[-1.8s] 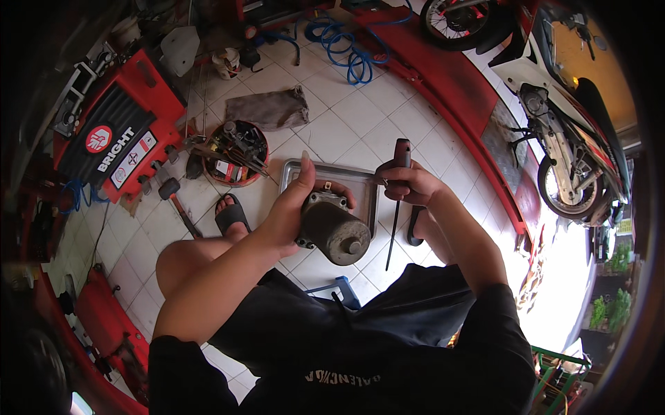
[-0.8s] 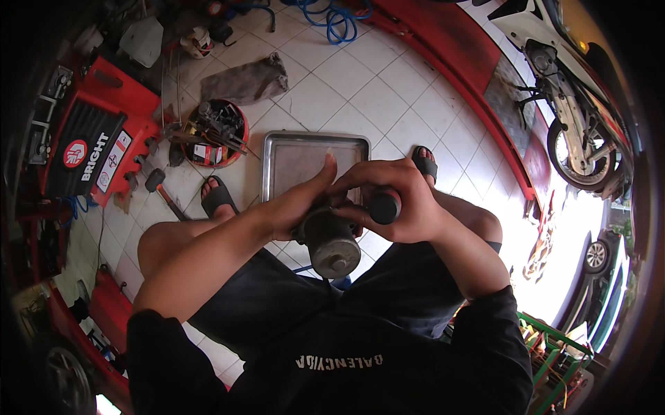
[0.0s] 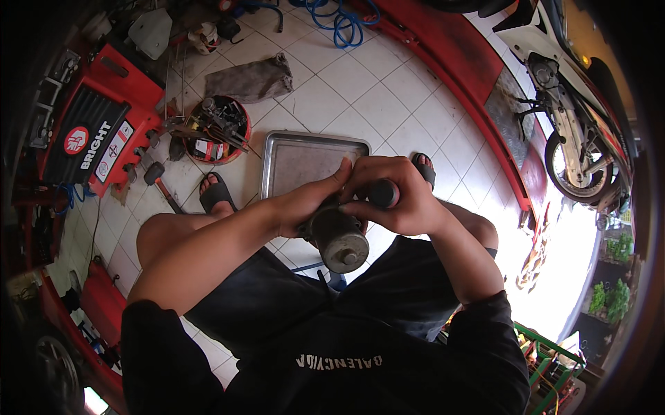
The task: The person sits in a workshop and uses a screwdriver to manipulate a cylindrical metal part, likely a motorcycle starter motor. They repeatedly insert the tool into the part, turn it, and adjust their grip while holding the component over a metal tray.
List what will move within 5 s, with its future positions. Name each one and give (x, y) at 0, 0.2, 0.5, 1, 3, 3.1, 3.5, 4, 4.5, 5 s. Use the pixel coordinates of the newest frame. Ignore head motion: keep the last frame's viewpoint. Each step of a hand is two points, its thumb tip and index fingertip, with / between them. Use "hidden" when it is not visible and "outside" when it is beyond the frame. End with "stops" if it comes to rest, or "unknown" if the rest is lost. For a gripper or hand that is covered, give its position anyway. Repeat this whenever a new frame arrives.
cylindrical metal starter motor: (338, 239) (337, 240) (336, 247) (332, 257) (332, 206) (331, 206) (339, 212) (342, 214) stops
long red-handled screwdriver: (379, 194) (384, 194) (383, 208) (379, 222) (501, 161) (506, 165) (502, 238) (489, 252) (484, 258) (485, 260)
left hand: (341, 155)/(372, 205) (342, 154)/(377, 206) (343, 162)/(371, 223) (350, 177)/(369, 241) (332, 160)/(360, 190) (334, 159)/(359, 189) (341, 161)/(361, 188) (342, 166)/(360, 196) stops
right hand: (352, 212)/(346, 198) (354, 214)/(347, 199) (362, 226)/(348, 214) (371, 236)/(345, 222) (493, 168)/(494, 149) (498, 176)/(501, 159) (484, 248)/(477, 239) (464, 273)/(459, 253) (450, 255)/(448, 247) (460, 271)/(456, 258)

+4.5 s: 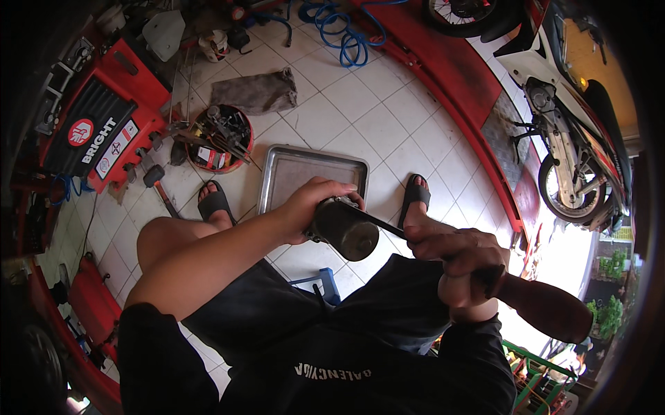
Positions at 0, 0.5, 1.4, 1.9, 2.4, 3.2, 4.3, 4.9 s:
long red-handled screwdriver: (478, 271) (479, 273) (477, 236) (469, 234) (475, 224) (472, 230) (465, 218) (463, 201)
left hand: (349, 185)/(361, 212) (351, 185)/(362, 211) (342, 173)/(353, 198) (341, 181)/(354, 203) (344, 184)/(358, 208) (347, 189)/(360, 213) (348, 198)/(359, 220) (346, 195)/(359, 215)
right hand: (447, 268)/(446, 262) (456, 282)/(452, 271) (431, 223)/(437, 208) (410, 221)/(405, 201) (412, 221)/(414, 193) (406, 221)/(405, 175) (396, 218)/(393, 172) (414, 211)/(412, 162)

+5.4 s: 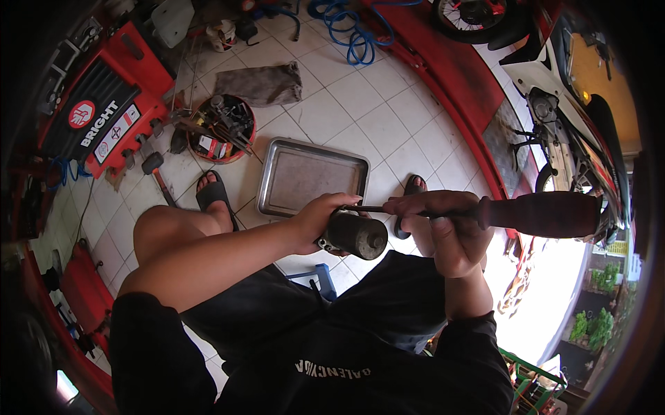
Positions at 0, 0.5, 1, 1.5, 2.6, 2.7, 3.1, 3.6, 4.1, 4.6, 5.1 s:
cylindrical metal starter motor: (354, 234) (354, 227) (357, 210) (367, 208) (326, 220) (327, 216) (316, 195) (318, 199) (318, 197) (320, 209) (321, 197)
long red-handled screwdriver: (475, 213) (479, 245) (476, 165) (496, 245) (424, 276) (426, 274) (462, 281) (424, 278) (422, 278) (409, 279) (419, 280)
left hand: (354, 193)/(364, 213) (353, 185)/(365, 205) (355, 177)/(375, 196) (361, 167)/(374, 187) (312, 160)/(321, 185) (314, 157)/(319, 183) (300, 138)/(321, 168) (301, 147)/(323, 172) (301, 147)/(322, 171) (298, 158)/(316, 180) (298, 147)/(319, 167)
right hand: (433, 216)/(430, 191) (432, 228)/(425, 229) (413, 246)/(435, 128) (533, 287)/(598, 205) (436, 310)/(444, 281) (440, 305)/(447, 278) (483, 321)/(496, 282) (457, 310)/(465, 282) (456, 306)/(464, 280) (441, 309)/(446, 279) (458, 314)/(465, 287)

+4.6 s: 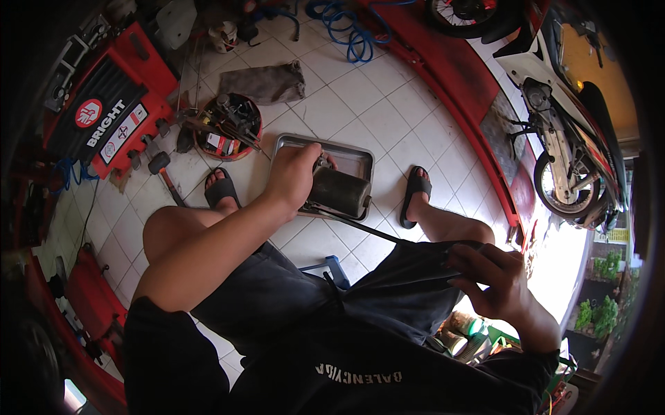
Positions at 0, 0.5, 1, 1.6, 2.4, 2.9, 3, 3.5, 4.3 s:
cylindrical metal starter motor: (337, 192) (338, 179) (310, 179) (327, 197) (338, 204) (341, 198) (340, 191) (288, 125) (367, 136)
long red-handled screwdriver: (426, 250) (436, 249) (470, 251) (463, 250) (436, 249) (430, 241) (431, 233) (534, 231) (425, 149)
left hand: (315, 144)/(332, 165) (316, 133)/(336, 152) (318, 131)/(341, 166) (312, 125)/(344, 166) (311, 146)/(332, 162) (323, 152)/(331, 159) (326, 144)/(331, 154) (264, 88)/(296, 99) (332, 68)/(357, 105)
right hand: (457, 277)/(460, 245) (473, 280)/(478, 251) (496, 285)/(510, 254) (490, 271)/(502, 250) (471, 275)/(483, 256) (456, 279)/(468, 246) (457, 271)/(468, 238) (512, 247)/(503, 220) (382, 153)/(385, 141)

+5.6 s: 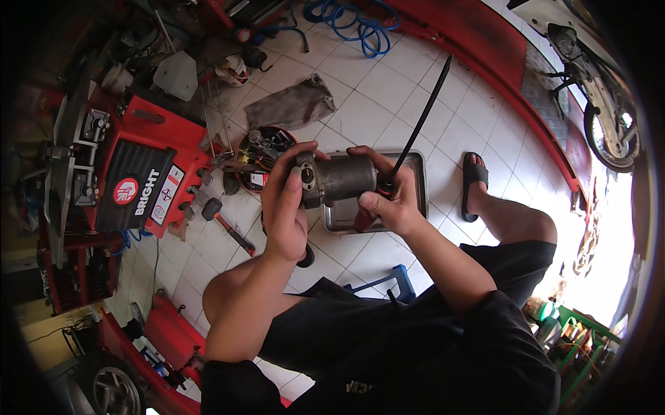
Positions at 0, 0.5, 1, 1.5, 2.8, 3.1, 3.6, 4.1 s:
cylindrical metal starter motor: (335, 179) (344, 199) (338, 233) (328, 217) (298, 230) (355, 265) (376, 249) (379, 249)
long red-handled screwdriver: (400, 161) (427, 173) (443, 219) (404, 198) (392, 179) (470, 191) (450, 277) (444, 283)
small metal screw: hidden hidden hidden hidden hidden (396, 216) (402, 246) (409, 246)
left hand: (294, 175)/(313, 146) (297, 210)/(318, 170) (284, 273)/(312, 185) (345, 247)/(310, 184) (274, 261)/(308, 176) (344, 297)/(371, 218) (370, 290)/(391, 211) (370, 289)/(396, 217)
right hand: (357, 199)/(352, 153) (365, 223)/(363, 167) (359, 256)/(373, 187) (354, 244)/(368, 166) (384, 193)/(383, 188) (398, 227)/(398, 209) (408, 257)/(416, 240) (411, 260)/(419, 238)

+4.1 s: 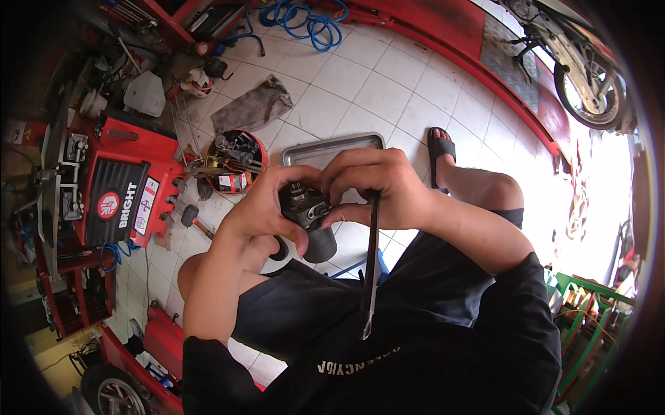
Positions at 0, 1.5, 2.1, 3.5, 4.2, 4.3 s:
cylindrical metal starter motor: (309, 219) (317, 229) (316, 234) (322, 235) (330, 228) (330, 224)
long red-handled screwdriver: (373, 244) (412, 241) (416, 233) (409, 251) (414, 252) (418, 245)
small metal screw: (326, 209) (329, 214) (330, 216) (338, 221) (347, 215) (350, 208)
left hand: (305, 259)/(324, 187) (306, 260)/(331, 182) (303, 262)/(336, 188) (318, 264)/(345, 200) (329, 260)/(353, 189) (332, 256)/(354, 184)
right hand: (333, 223)/(334, 199) (342, 231)/(342, 205) (342, 237)/(344, 207) (352, 232)/(351, 209) (359, 222)/(356, 203) (361, 222)/(360, 196)

